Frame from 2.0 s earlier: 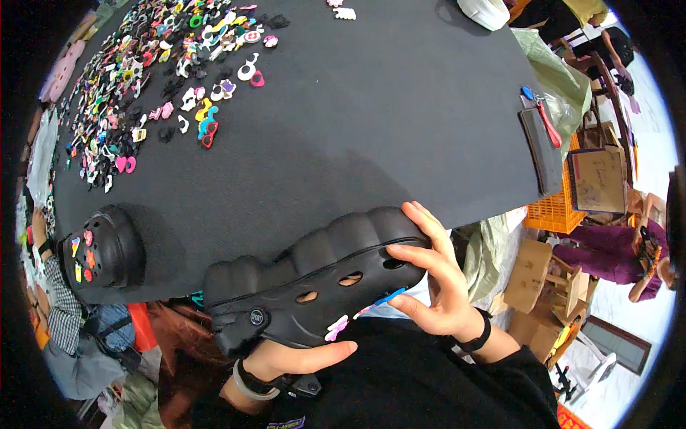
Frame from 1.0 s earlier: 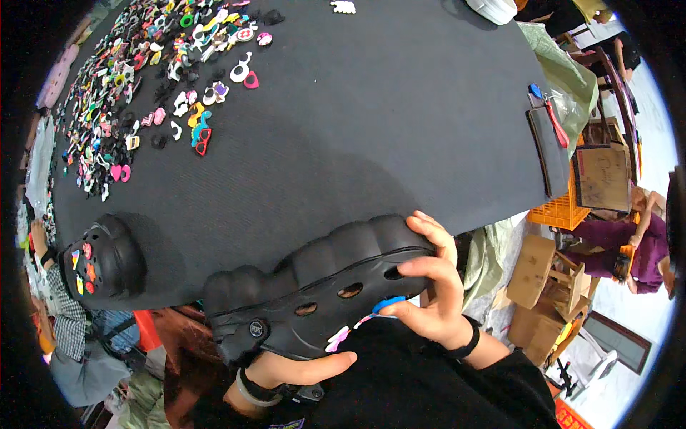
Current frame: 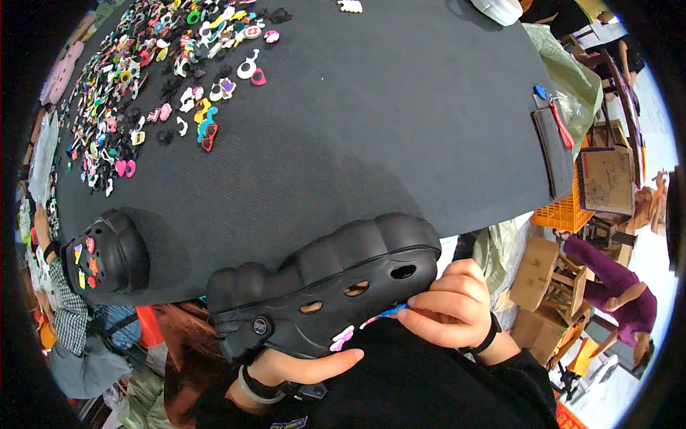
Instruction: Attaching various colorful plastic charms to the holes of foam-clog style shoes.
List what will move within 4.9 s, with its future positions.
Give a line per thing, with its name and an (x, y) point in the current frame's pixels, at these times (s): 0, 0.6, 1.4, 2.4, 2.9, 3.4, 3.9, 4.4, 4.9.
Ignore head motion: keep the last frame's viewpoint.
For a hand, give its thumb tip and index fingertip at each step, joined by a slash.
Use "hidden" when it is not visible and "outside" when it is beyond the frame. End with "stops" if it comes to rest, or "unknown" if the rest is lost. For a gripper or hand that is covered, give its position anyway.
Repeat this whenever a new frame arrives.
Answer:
right hand: (409, 315)/(400, 316) (401, 317)/(399, 309) (397, 315)/(411, 313) (400, 325)/(404, 305) (403, 314)/(410, 297) (400, 323)/(409, 316) (395, 324)/(410, 318) (394, 314)/(406, 309) (400, 315)/(401, 312)

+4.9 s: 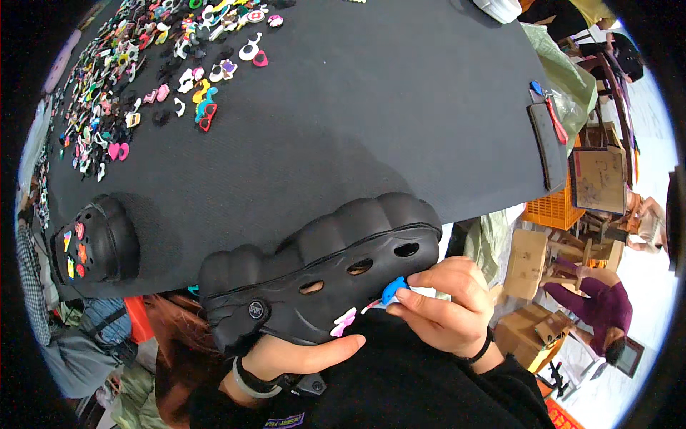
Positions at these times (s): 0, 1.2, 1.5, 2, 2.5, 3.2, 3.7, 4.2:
blue dolphin charm: (393, 290) (393, 282) (393, 289) (394, 302) (403, 311) (407, 299) stops
left hand: (358, 345)/(358, 290) (356, 339)/(360, 290) (358, 339)/(360, 292) (360, 341)/(365, 293) (357, 341)/(368, 296) (355, 337)/(368, 292) (361, 340)/(367, 300) (362, 340)/(368, 301)
right hand: (398, 300)/(401, 296) (392, 289)/(394, 239) (407, 296)/(402, 267) (401, 296)/(405, 288) (409, 308)/(416, 298) stops

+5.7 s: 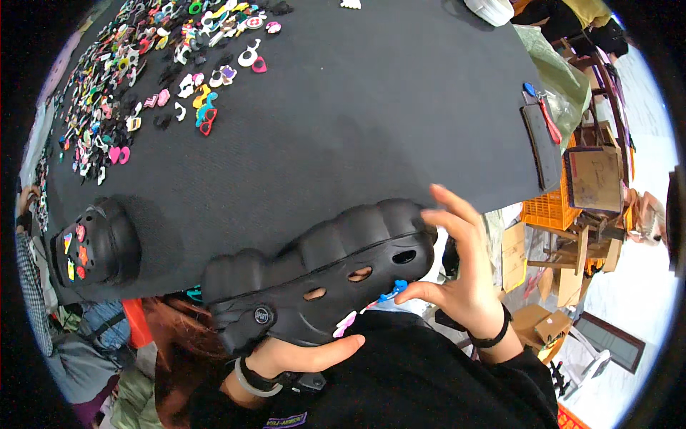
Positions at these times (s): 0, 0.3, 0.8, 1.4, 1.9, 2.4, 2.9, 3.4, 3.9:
blue dolphin charm: (398, 287) (395, 286) (393, 286) (391, 282) (392, 282) (390, 286) (387, 281) (390, 286) (383, 279)
left hand: (359, 341)/(365, 298) (353, 340)/(361, 289) (361, 341)/(362, 290) (355, 344)/(361, 284) (357, 345)/(360, 285) (353, 346)/(352, 288) (349, 340)/(350, 287) (350, 345)/(345, 285) (347, 350)/(348, 281)
right hand: (397, 294)/(429, 216) (390, 298)/(398, 218) (395, 295)/(401, 228) (395, 290)/(397, 220) (393, 291)/(405, 224) (395, 296)/(402, 225) (390, 290)/(408, 215) (388, 296)/(403, 213) (378, 290)/(391, 218)

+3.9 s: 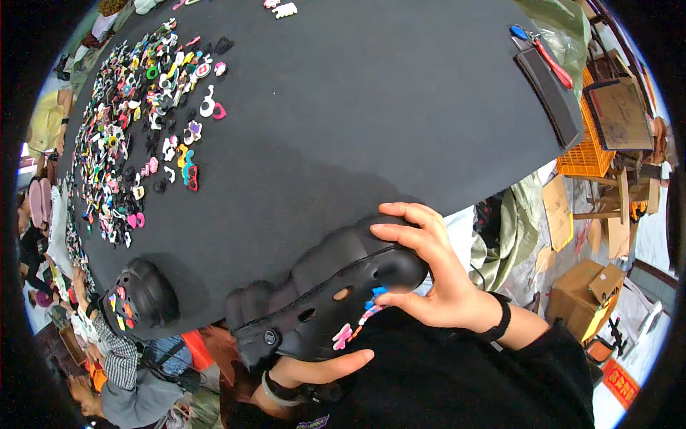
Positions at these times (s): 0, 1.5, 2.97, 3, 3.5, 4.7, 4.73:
black foam clog: (323, 295) (300, 270) (297, 267) (296, 267) (297, 267) stops
blue dolphin charm: (378, 293) (326, 252) (326, 267) (326, 267) (330, 260) (332, 261) (337, 262)
left hand: (365, 357)/(356, 292) (307, 321)/(309, 301) (313, 325)/(320, 302) (313, 324)/(321, 302) (313, 324)/(320, 307) (319, 324)/(326, 306) (320, 325)/(331, 308)
right hand: (379, 302)/(375, 231) (403, 287)/(401, 253) (353, 265)/(344, 251) (354, 264)/(345, 252) (343, 274)/(358, 261) (363, 270)/(352, 254) (366, 269)/(356, 255)

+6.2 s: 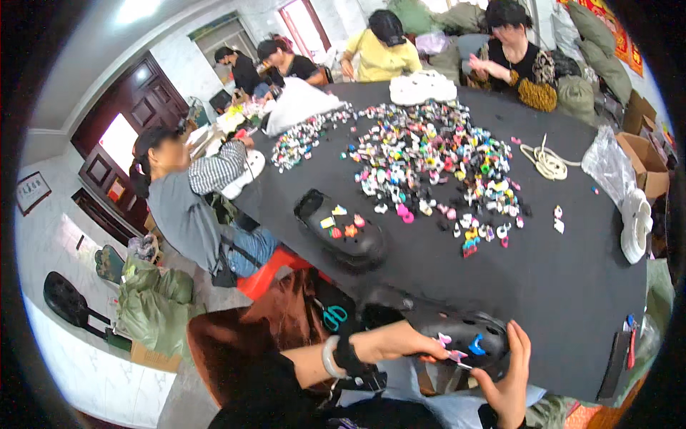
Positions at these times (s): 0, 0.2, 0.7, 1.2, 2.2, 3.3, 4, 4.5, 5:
black foam clog: (442, 330) (430, 329) (436, 317) (385, 321) (303, 266) (286, 182) (266, 185) (266, 185) hidden
black foam clog: (341, 228) (341, 228) (341, 228) (341, 228) (343, 232) (322, 190) (312, 194) stops
blue dolphin charm: (477, 345) (463, 351) (459, 336) (399, 334) (321, 262) hidden hidden hidden hidden
left hand: (449, 356)/(454, 344) (436, 351)/(439, 342) (397, 343)/(404, 324) (347, 319)/(353, 310) (295, 240)/(313, 218) (293, 168)/(298, 170) (285, 199)/(281, 184) (302, 232)/(290, 205) (330, 253)/(317, 225)
right hand: (475, 374)/(513, 328) (450, 382)/(493, 326) (445, 367)/(482, 321) (465, 368)/(504, 320) (474, 359)/(496, 325) (473, 357)/(485, 334) (466, 361)/(477, 338) (464, 359)/(473, 338) (460, 363)/(468, 342)

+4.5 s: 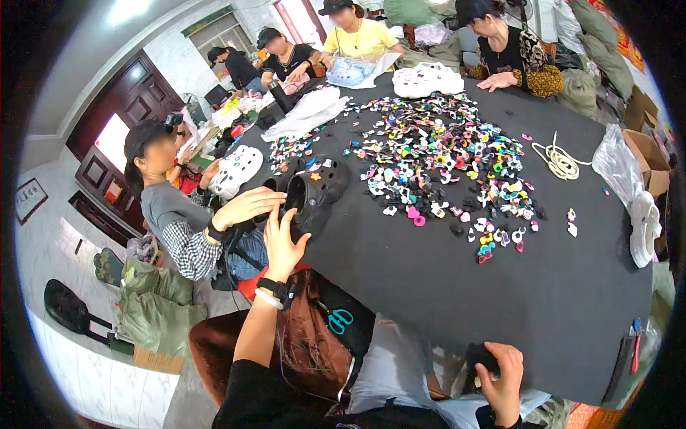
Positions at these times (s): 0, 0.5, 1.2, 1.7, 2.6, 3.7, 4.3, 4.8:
left hand: (307, 236)/(293, 209) (338, 260)/(324, 230) (464, 331)/(472, 314) (517, 373)/(540, 350) (516, 385)/(548, 365) (528, 375)/(548, 359) (537, 385)/(563, 369) outside/(528, 394)
right hand: (480, 370)/(490, 349) (476, 375)/(484, 354) outside outside (504, 411)/(499, 417) outside outside outside

